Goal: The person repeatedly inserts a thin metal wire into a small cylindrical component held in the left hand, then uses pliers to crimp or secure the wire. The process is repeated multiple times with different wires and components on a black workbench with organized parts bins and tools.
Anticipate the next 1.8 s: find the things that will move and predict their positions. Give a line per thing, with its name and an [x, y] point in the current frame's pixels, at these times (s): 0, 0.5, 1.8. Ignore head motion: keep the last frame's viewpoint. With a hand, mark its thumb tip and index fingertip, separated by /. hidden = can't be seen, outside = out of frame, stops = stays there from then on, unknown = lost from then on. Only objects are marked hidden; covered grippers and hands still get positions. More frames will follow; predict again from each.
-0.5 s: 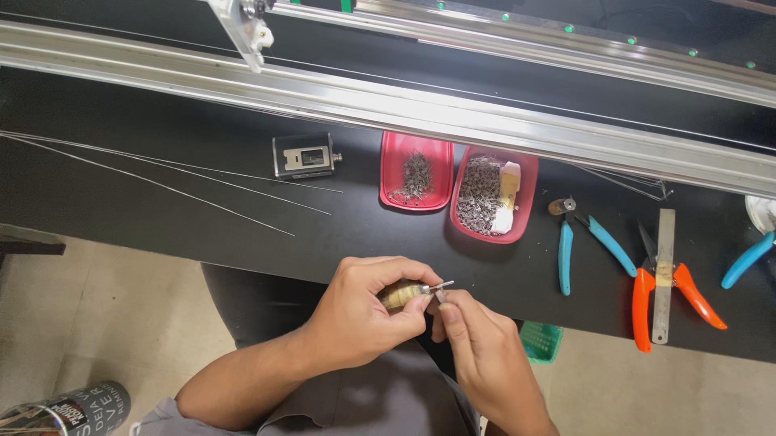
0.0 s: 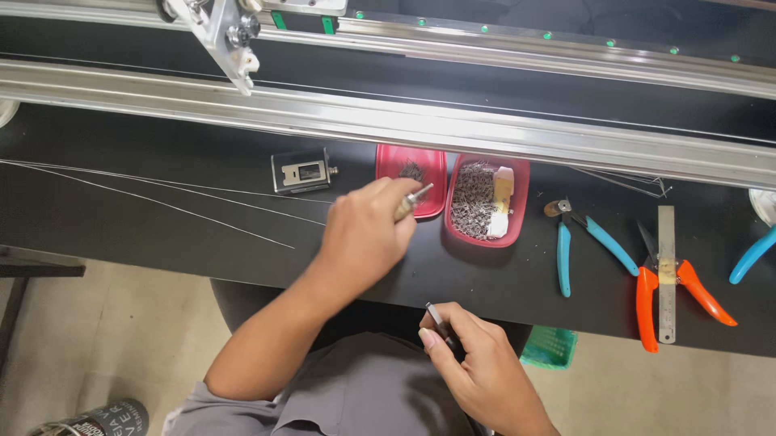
awl with tape-wrapped handle: [410, 202] [400, 195] [406, 309]
dark-handled needle-nose pliers: [440, 326] [444, 326] [497, 300]
left hand: [414, 219]/[427, 185] [405, 201]/[405, 201] [424, 311]/[443, 293]
right hand: [428, 331]/[427, 337] [423, 329]/[426, 334] [471, 291]/[468, 291]

